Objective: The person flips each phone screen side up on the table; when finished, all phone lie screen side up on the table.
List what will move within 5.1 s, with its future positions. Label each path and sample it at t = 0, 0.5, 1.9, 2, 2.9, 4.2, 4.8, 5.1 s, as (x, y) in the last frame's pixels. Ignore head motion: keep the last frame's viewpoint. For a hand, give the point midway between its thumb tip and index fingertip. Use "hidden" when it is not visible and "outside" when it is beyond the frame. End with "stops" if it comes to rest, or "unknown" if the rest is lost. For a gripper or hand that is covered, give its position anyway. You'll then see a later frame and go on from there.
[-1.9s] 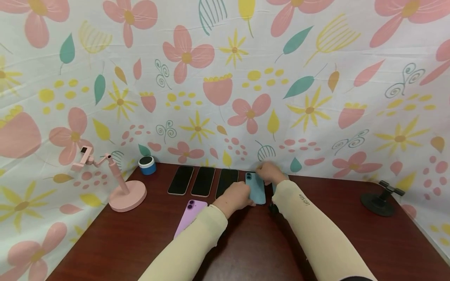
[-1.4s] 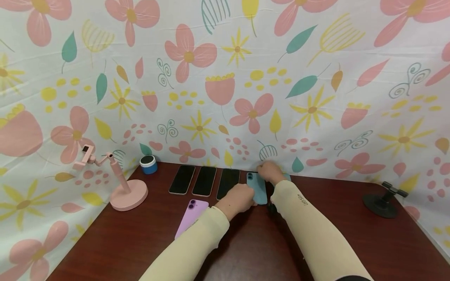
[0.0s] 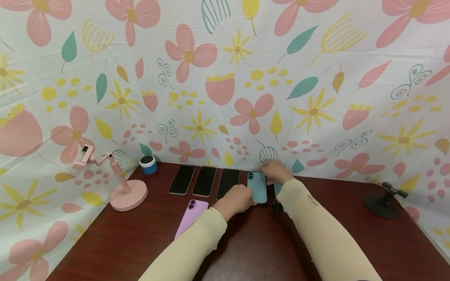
left hand: (259, 205) (263, 203) (267, 186) (266, 185) (261, 185) (256, 187) (257, 192) (256, 194)

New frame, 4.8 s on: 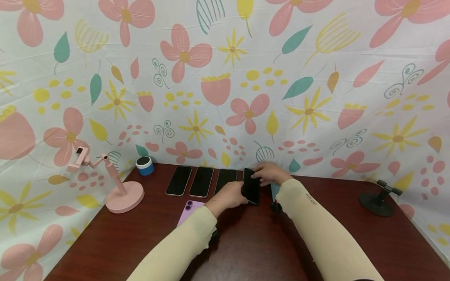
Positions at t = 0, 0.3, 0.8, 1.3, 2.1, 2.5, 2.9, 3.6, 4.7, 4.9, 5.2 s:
left hand: (254, 192) (253, 194) (253, 199) (254, 197) (278, 194) (282, 200) (283, 204) (280, 211) stops
right hand: (260, 174) (259, 175) (260, 175) (259, 175) (279, 177) (286, 179) (287, 178) (286, 179) (284, 176) stops

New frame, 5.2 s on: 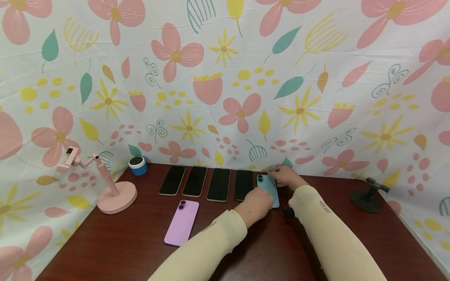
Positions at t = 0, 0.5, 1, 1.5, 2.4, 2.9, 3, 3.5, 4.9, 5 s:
left hand: (275, 209) (274, 202) (276, 201) (281, 200) (282, 196) (281, 191) (280, 190) (277, 188) (271, 192) (270, 192)

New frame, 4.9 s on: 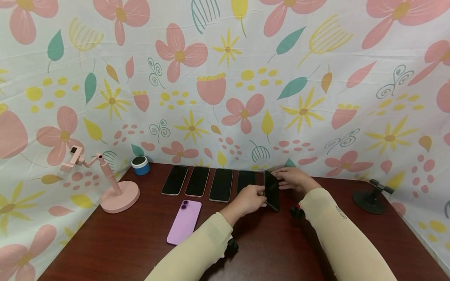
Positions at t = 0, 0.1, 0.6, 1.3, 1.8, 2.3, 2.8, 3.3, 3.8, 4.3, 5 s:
left hand: (273, 193) (273, 193) (273, 193) (273, 202) (274, 203) (273, 204) (278, 193) (256, 188) (225, 190) (202, 201) (189, 227)
right hand: (282, 174) (281, 174) (280, 174) (280, 175) (279, 176) (279, 176) (282, 176) (269, 170) (234, 177) (209, 197) (203, 203)

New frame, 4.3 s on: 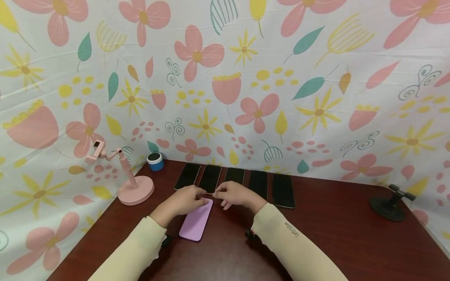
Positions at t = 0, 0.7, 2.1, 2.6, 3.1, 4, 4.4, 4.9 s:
left hand: (214, 199) (201, 223) (202, 229) (203, 228) (204, 227) (209, 219) (210, 216) (211, 212)
right hand: (221, 195) (214, 201) (215, 203) (215, 201) (217, 196) (216, 195) stops

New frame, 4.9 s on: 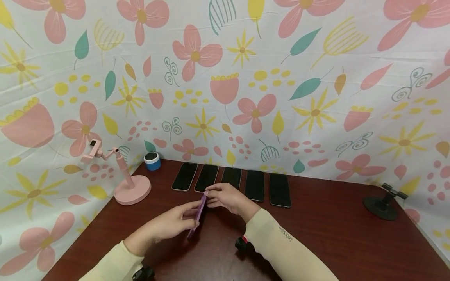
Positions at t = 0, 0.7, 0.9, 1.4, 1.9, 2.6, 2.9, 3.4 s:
left hand: (209, 211) (206, 211) (205, 211) (200, 211) (197, 215) (194, 220) stops
right hand: (212, 191) (212, 190) (214, 190) (212, 195) (210, 196) (210, 200) stops

